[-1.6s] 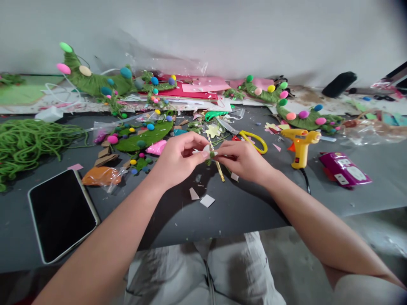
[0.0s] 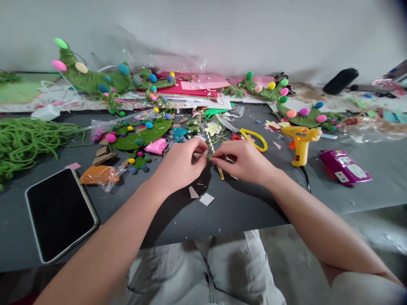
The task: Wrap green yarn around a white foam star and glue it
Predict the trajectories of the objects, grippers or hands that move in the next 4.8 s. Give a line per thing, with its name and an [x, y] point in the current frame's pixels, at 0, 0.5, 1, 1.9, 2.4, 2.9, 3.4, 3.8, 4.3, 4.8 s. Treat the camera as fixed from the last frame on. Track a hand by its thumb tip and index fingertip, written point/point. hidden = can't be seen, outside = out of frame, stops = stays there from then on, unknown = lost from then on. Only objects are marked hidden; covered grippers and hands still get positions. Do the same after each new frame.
white foam star on red clip: [207, 156] [206, 153] [203, 148] [207, 155] [200, 139] [207, 158] [201, 139] [211, 154] [213, 159] [209, 146]
green yarn strand: [210, 159] [209, 159] [207, 154] [209, 159] [206, 146] [211, 163] [207, 146] [214, 160] [215, 163] [212, 155]
left hand: [211, 156]/[210, 153] [212, 154]/[210, 151] [209, 149]/[207, 147] [209, 155]/[209, 153] [208, 141]/[201, 137] [212, 159]/[210, 157] [209, 140]/[202, 137] [216, 156]/[216, 153] [212, 161]/[221, 158] [215, 150]/[212, 141]
right hand: [215, 160]/[213, 163] [213, 159]/[211, 162] [214, 161]/[211, 164] [216, 161]/[212, 163] [217, 154]/[209, 154] [215, 158]/[214, 160] [216, 152]/[210, 154] [217, 157]/[214, 160] [221, 158]/[219, 162] [217, 153]/[212, 154]

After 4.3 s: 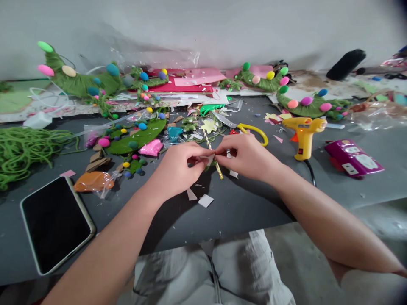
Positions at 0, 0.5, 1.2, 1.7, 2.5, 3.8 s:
white foam star on red clip: [210, 158] [205, 144] [205, 144] [209, 155] [200, 138] [205, 145]
green yarn strand: [212, 163] [209, 155] [212, 147] [211, 157] [207, 139] [209, 150]
left hand: [208, 161]/[219, 157] [211, 148]/[208, 140] [210, 147]/[207, 136] [210, 158]/[214, 150] [205, 140]/[198, 129] [207, 147]/[209, 141]
right hand: [219, 157]/[217, 161] [214, 151]/[209, 153] [218, 149]/[211, 154] [217, 155]/[215, 157] [218, 147]/[209, 148] [214, 153]/[212, 155]

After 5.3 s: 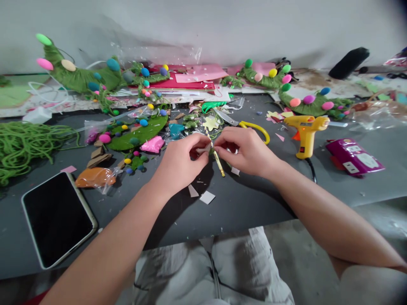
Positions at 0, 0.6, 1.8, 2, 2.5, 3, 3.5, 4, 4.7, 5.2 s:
white foam star on red clip: [210, 146] [205, 142] [207, 149] [208, 149] [208, 150] [202, 144] [202, 148] [203, 151] [208, 153] [208, 152]
green yarn strand: [212, 150] [211, 146] [213, 144] [213, 144] [213, 144] [207, 139] [207, 142] [209, 146] [214, 147] [214, 147]
yellow hot glue gun: [307, 131] [307, 131] [307, 131] [307, 131] [309, 128] [267, 131] [268, 132] [272, 131] [262, 139] [262, 139]
left hand: [209, 154]/[214, 146] [215, 146]/[205, 136] [209, 143]/[205, 130] [208, 143]/[203, 128] [207, 142]/[203, 127] [200, 135]/[194, 123] [201, 141]/[198, 120] [205, 142]/[201, 129] [209, 144]/[203, 130] [209, 145]/[204, 132]
right hand: [219, 149]/[216, 152] [218, 146]/[215, 150] [228, 151]/[226, 152] [268, 189]/[272, 190] [290, 136]/[309, 146] [246, 142]/[246, 152] [248, 142]/[248, 152] [251, 142]/[252, 152] [242, 152]/[251, 164] [241, 154]/[252, 166]

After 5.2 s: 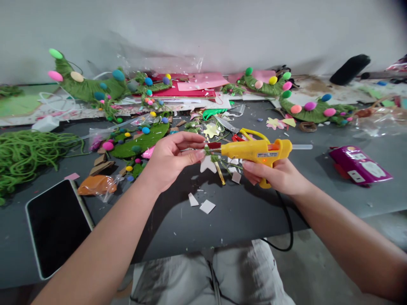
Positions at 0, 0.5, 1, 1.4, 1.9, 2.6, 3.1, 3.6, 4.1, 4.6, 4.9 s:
white foam star on red clip: [208, 162] [208, 163] [207, 162] [201, 156] [201, 156] stops
green yarn strand: [214, 157] [214, 158] [214, 158] [207, 152] [207, 150] stops
yellow hot glue gun: [261, 153] [260, 155] [261, 156] [271, 152] [305, 133] [308, 137] stops
left hand: [209, 154]/[204, 141] [209, 155]/[203, 141] [207, 155]/[203, 141] [203, 150]/[197, 138] stops
right hand: [242, 164]/[253, 176] [241, 164]/[247, 174] [240, 165]/[249, 178] [248, 160]/[252, 169] [288, 135]/[297, 143] [295, 163]/[314, 175] [205, 157]/[219, 141] [211, 151]/[211, 148] [212, 146]/[214, 149] [250, 112]/[253, 132] [228, 139]/[223, 136]

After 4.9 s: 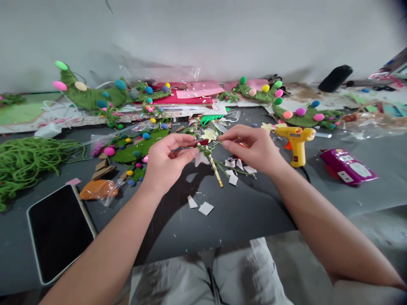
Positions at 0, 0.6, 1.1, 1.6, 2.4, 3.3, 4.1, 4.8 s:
right hand: [224, 143]/[220, 140] [209, 155]/[209, 154] [211, 150]/[214, 153] [228, 131]/[232, 143] [298, 97]/[299, 109] [224, 149]/[223, 150] [212, 152]/[215, 155] [265, 102]/[266, 125]

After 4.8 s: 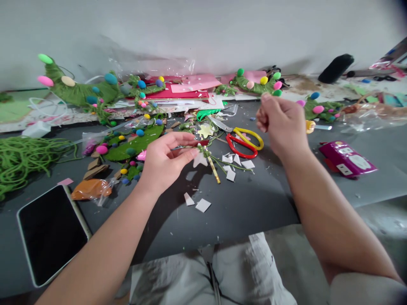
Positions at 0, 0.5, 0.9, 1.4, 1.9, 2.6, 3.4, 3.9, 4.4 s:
right hand: [262, 93]/[263, 118] [261, 101]/[263, 112] [213, 152]/[211, 151] [207, 154]/[206, 150] [213, 139]/[218, 147] [201, 154]/[218, 146] [203, 158]/[218, 147] stops

